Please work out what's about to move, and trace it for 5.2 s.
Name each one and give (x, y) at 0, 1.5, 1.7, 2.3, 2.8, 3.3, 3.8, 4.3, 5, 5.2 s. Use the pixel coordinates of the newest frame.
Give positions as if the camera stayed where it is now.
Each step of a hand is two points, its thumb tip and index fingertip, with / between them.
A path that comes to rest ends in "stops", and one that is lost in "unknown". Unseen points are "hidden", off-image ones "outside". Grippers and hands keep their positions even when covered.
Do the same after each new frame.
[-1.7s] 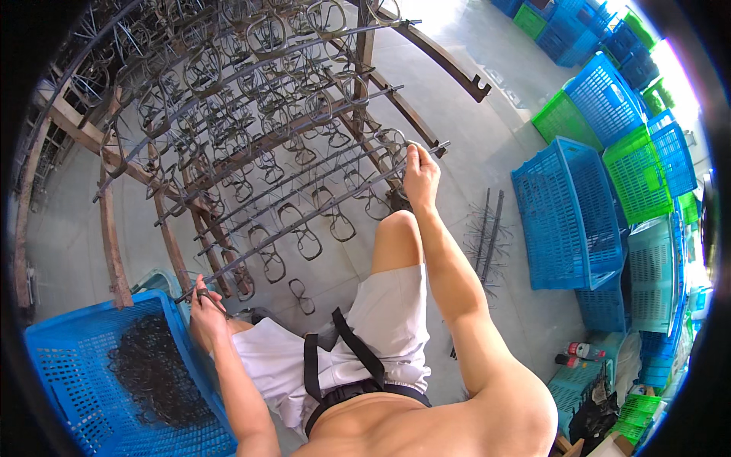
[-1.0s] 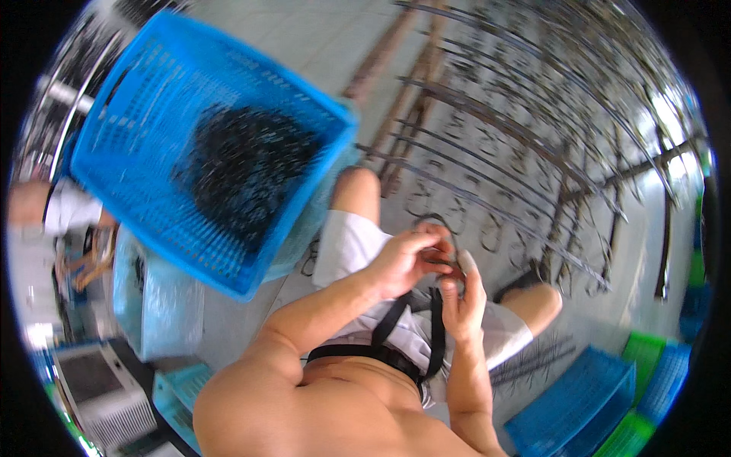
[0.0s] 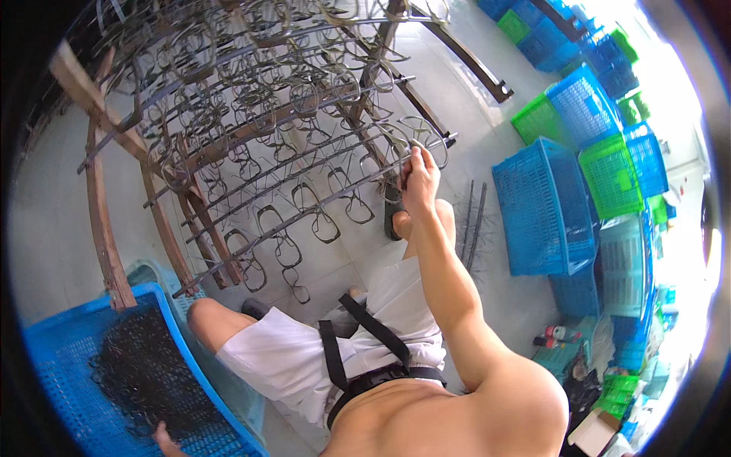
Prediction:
bunch of dark eyeglass frames: hidden (169, 380) (164, 388) (195, 352) (285, 363) (278, 321) (266, 314) (254, 315) stops
dark eyeglass frame: hidden hidden hidden hidden hidden (358, 181) (354, 174) (352, 174) (351, 175) (341, 178)
left hand: (165, 425)/(157, 433) (167, 376)/(160, 371) (157, 379)/(145, 368) (198, 354)/(172, 337) (298, 366)/(281, 338) (278, 322)/(270, 297) (259, 310)/(247, 288) (243, 312)/(233, 287) (243, 311)/(238, 288) (246, 306)/(241, 284)
right hand: (416, 148)/(409, 148) (395, 146)/(387, 144) (403, 155)/(406, 144) (216, 339)/(201, 328) (291, 348)/(269, 346) (373, 175)/(368, 164) (368, 169)/(358, 165) (368, 169)/(359, 162) (358, 168)/(354, 162) (352, 173)/(350, 165)

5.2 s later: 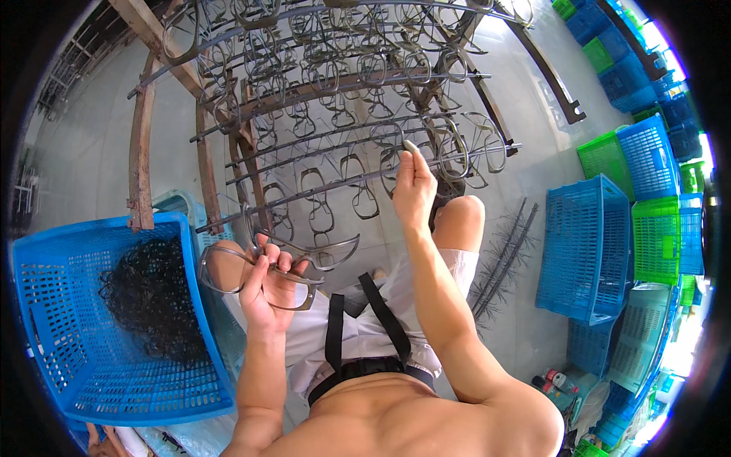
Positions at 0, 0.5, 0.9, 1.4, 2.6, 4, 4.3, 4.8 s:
bunch of dark eyeglass frames: (272, 266) (272, 266) (275, 279) (268, 282) (264, 277) (245, 271) hidden hidden
dark eyeglass frame: hidden hidden (357, 236) (357, 177) stops
left hand: (263, 258)/(265, 236) (264, 261)/(265, 240) (284, 270)/(285, 246) (276, 282)/(270, 258) (275, 278)/(272, 257) (242, 289)/(238, 257) (245, 286)/(246, 274) (249, 281)/(251, 271)
right hand: (408, 156)/(407, 148) (395, 208)/(424, 184) (357, 236)/(355, 215) (374, 171)/(371, 165) (360, 172)/(359, 158) (324, 192)/(322, 180) (316, 188)/(312, 178) (309, 192)/(312, 179)

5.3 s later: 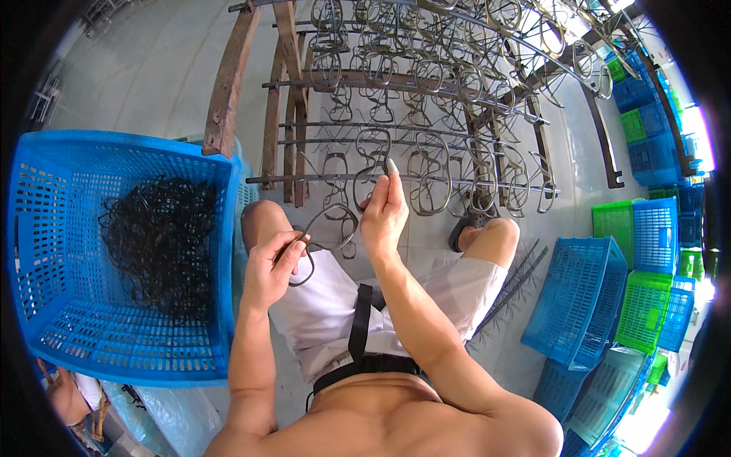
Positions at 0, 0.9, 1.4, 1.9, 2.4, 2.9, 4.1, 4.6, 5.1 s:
metal rod with wire hooks: (405, 178) (405, 178) (405, 178) (405, 178) (405, 178) (408, 146) hidden hidden hidden
metal rod with wire hooks: (388, 142) (388, 142) (388, 142) (388, 142) (388, 142) (388, 142) (388, 142) (388, 142) (410, 152)
dark eyeglass frame: (319, 240) (320, 263) (320, 168) (308, 168) (321, 171) hidden hidden hidden hidden
left hand: (302, 244)/(305, 239) (312, 254)/(308, 245) (294, 182)/(302, 178) (289, 180)/(297, 182) (294, 174)/(299, 182) (264, 172)/(262, 171) unknown
right hand: (381, 179)/(385, 167) (338, 255)/(332, 237) (333, 177)/(335, 161) (315, 179)/(325, 160) (355, 251)/(364, 219) (530, 191)/(539, 176) unknown

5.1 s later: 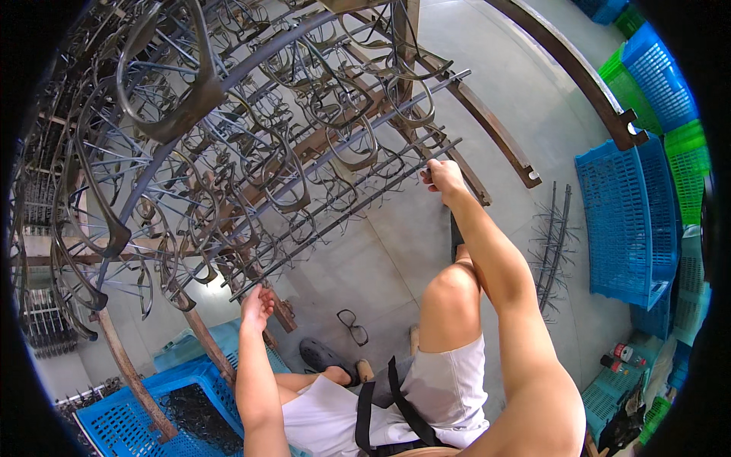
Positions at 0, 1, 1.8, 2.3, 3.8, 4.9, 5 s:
metal rod with wire hooks: (352, 211) (374, 248) (389, 217) (386, 189) (366, 248) stops
bunch of dark eyeglass frames: hidden hidden hidden hidden (219, 446) (308, 430) (295, 428)
left hand: (258, 285)/(265, 291) (265, 323)/(273, 326) (289, 362)/(293, 365) (264, 379)/(264, 375) (198, 448)/(197, 442) (311, 430)/(294, 418) (303, 434)/(291, 419)
right hand: (429, 163)/(425, 172) (461, 209)/(456, 220) (546, 143)/(538, 155) (536, 136)/(531, 152) (227, 442)/(225, 438) (538, 183)/(529, 187) (536, 181)/(526, 183)

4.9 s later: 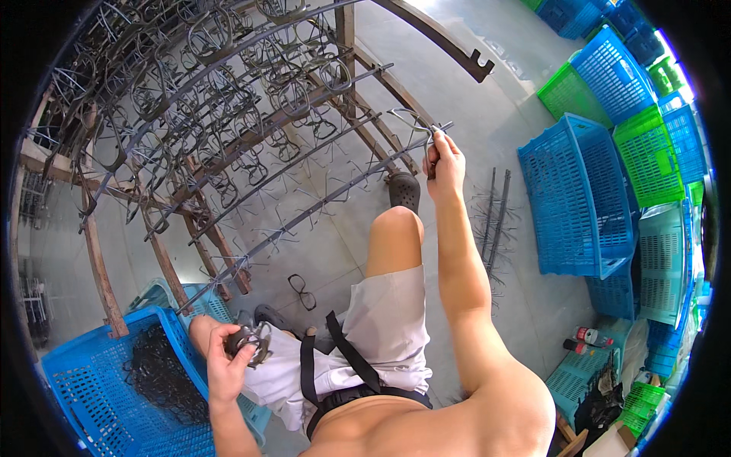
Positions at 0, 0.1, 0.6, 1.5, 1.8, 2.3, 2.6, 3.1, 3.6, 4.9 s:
bunch of dark eyeglass frames: (247, 344) (236, 346) (225, 348) (292, 305) (286, 297) (297, 302) (288, 293) (314, 280) (330, 284) (302, 279)
dark eyeglass frame: (416, 135) (413, 135) (402, 136) stops
dark eyeglass frame: hidden hidden hidden hidden hidden (372, 162) (369, 156) (353, 166) (365, 165) (365, 165)
dark eyeglass frame: hidden hidden hidden hidden hidden hidden hidden hidden (323, 248) (323, 191)
left hand: (250, 345)/(235, 330) (243, 355)/(233, 335) (220, 369)/(226, 348) (265, 333)/(272, 322) (288, 334)/(288, 319) (285, 326)/(286, 320) (289, 325)/(295, 322) (320, 317)/(323, 308) (330, 287)/(335, 278) (280, 297)/(289, 293)
right hand: (440, 133)/(432, 137) (437, 132)/(430, 135) (422, 129)/(415, 131) (389, 201)/(401, 195) (315, 315)/(322, 281) (395, 157)/(388, 153) (388, 149)/(381, 149) (363, 160)/(365, 154) (332, 260)/(329, 242) (344, 183)/(337, 177)

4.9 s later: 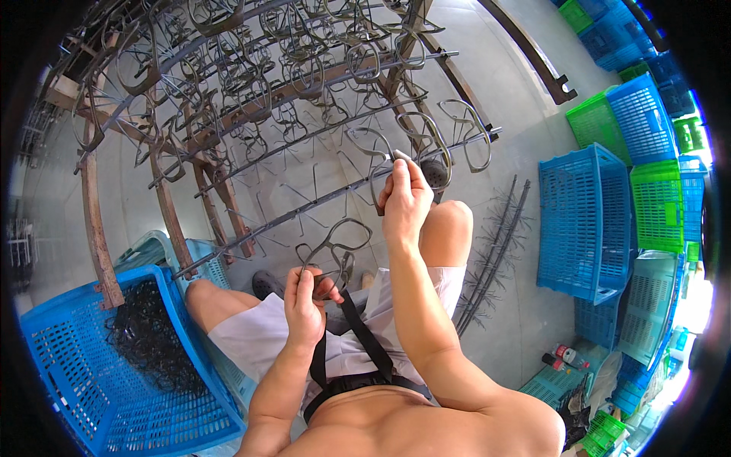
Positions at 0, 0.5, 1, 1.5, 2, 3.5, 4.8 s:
dark eyeglass frame: (376, 167) (354, 169) (366, 166) (373, 170) stops
dark eyeglass frame: hidden hidden hidden (337, 256) (331, 190) (301, 202) (301, 202)
dark eyeglass frame: hidden hidden hidden (312, 282) (287, 281) (269, 278) (267, 217)
left hand: (308, 275)/(317, 270) (319, 292)/(327, 282) (316, 298)/(322, 282) (316, 303)/(324, 289) (271, 294)/(274, 270) (282, 298)/(275, 298) (185, 321)/(180, 320)
right hand: (400, 162)/(391, 155) (372, 169)/(373, 155) (382, 167)/(387, 153) (336, 262)/(349, 225) (352, 193)/(350, 181) (312, 243)/(324, 213) (271, 218)/(278, 199)

